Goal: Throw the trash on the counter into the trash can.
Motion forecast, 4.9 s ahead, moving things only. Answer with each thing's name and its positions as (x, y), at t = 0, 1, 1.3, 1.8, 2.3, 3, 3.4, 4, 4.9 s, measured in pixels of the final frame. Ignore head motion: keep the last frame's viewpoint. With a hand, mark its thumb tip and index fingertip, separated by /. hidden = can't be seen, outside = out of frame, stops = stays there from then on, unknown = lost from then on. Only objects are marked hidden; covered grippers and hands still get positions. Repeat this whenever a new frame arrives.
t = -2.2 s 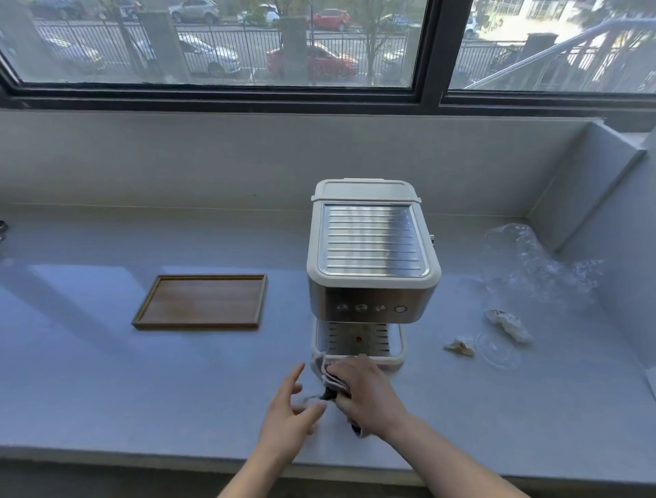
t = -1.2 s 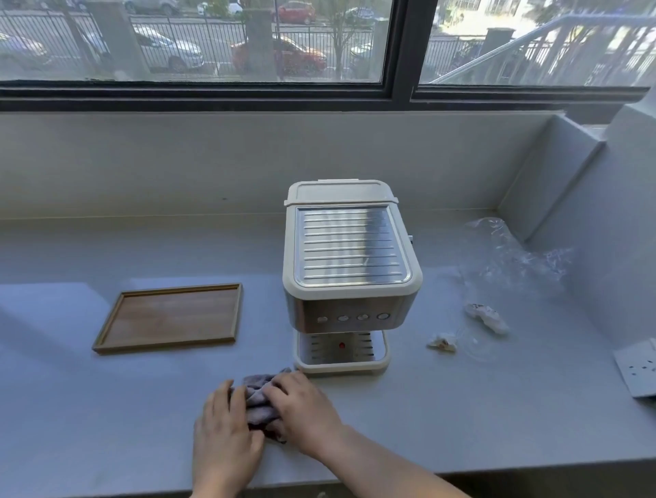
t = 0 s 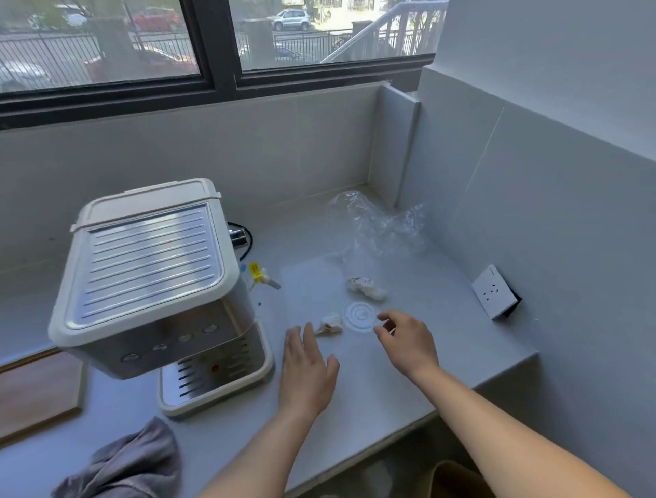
small crumpled stained tissue: (329, 325) (327, 314) (329, 307) (341, 315) (367, 355) outside outside outside outside
long crumpled white tissue: (367, 289) (370, 282) (375, 280) (388, 295) (425, 343) outside outside outside outside
left hand: (330, 354)/(306, 324) (318, 317)/(318, 321) (321, 311)/(321, 315) (331, 318)/(330, 321) (353, 363)/(355, 369) outside outside outside (473, 457)/(469, 434)
right hand: (378, 327)/(378, 319) (381, 295)/(387, 303) (382, 292)/(392, 305) (394, 305)/(405, 322) (429, 355)/(447, 385) outside outside outside (539, 455)/(539, 464)

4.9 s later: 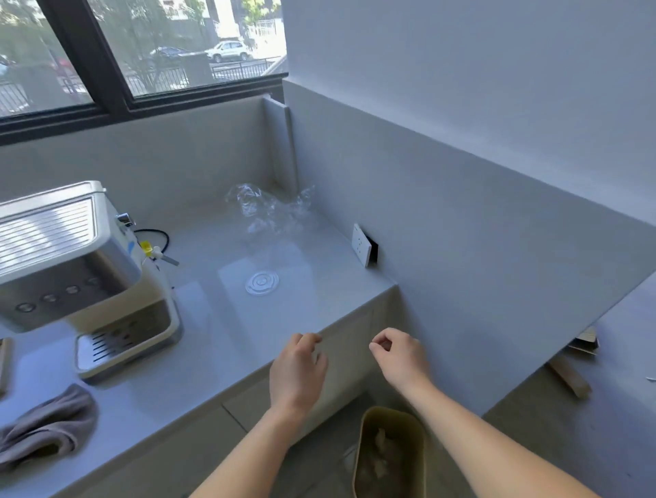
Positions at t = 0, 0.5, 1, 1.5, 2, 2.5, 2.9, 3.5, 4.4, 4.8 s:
clear round plastic lid: (262, 282) (262, 282) (262, 282) (262, 282) (265, 287) (257, 282) (252, 283) (303, 333) (355, 459) (362, 464)
crinkled clear plastic bag: (270, 209) (270, 209) (270, 209) (270, 209) (267, 217) (266, 206) (279, 209) (334, 259) (393, 433) (391, 445)
left hand: (320, 351)/(320, 338) (257, 304)/(251, 293) (255, 280)/(243, 268) (272, 283)/(250, 276) (257, 284)/(246, 278) (253, 285)/(249, 281) (242, 278)/(240, 277) (292, 327)/(290, 329) (347, 466)/(345, 467) (355, 470)/(354, 473)
right hand: (372, 342)/(372, 348) (326, 283)/(326, 288) (297, 250)/(296, 253) (290, 218)/(295, 202) (288, 218)/(291, 219) (289, 215)/(291, 219) (303, 228)/(302, 234) (372, 296)/(375, 306) (413, 462)/(410, 464) (398, 469)/(396, 476)

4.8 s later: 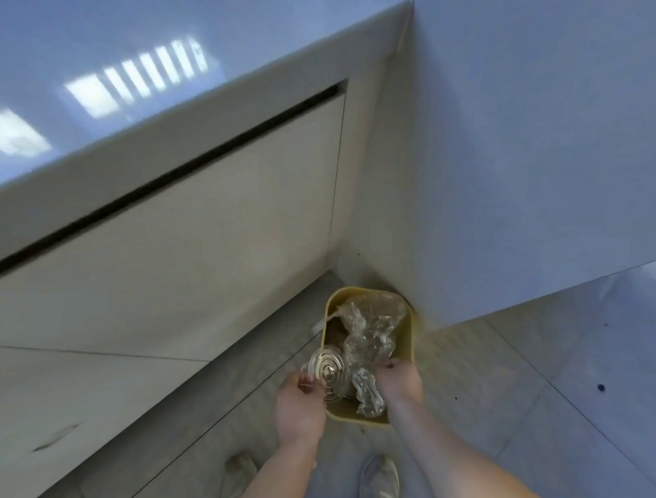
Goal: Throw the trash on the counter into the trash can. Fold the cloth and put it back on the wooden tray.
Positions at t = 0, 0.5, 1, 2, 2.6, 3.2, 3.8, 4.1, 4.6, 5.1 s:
crinkled clear plastic bag: (369, 339) (359, 339) (360, 354) (360, 354) (360, 354) hidden hidden hidden hidden hidden
left hand: (317, 381)/(317, 385) (331, 371)/(331, 376) (340, 350)/(343, 346) (234, 275)/(229, 223) unknown
right hand: (379, 368)/(376, 378) (366, 351)/(368, 349) (386, 347)/(383, 344) (375, 187)/(374, 153) unknown

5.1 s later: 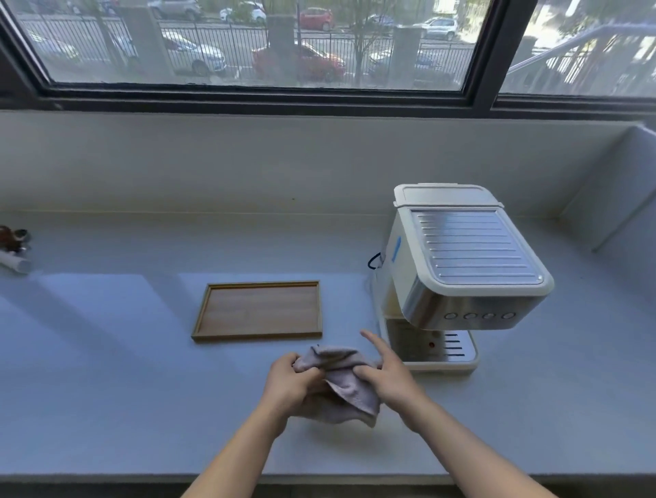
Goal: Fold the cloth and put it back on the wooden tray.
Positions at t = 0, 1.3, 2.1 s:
gray cloth: (335, 384) (261, 307) (262, 302)
left hand: (320, 374)/(308, 375) (241, 317)/(237, 301) (237, 304)/(234, 285)
right hand: (356, 369)/(354, 339) (271, 304)/(284, 300) (271, 301)/(284, 282)

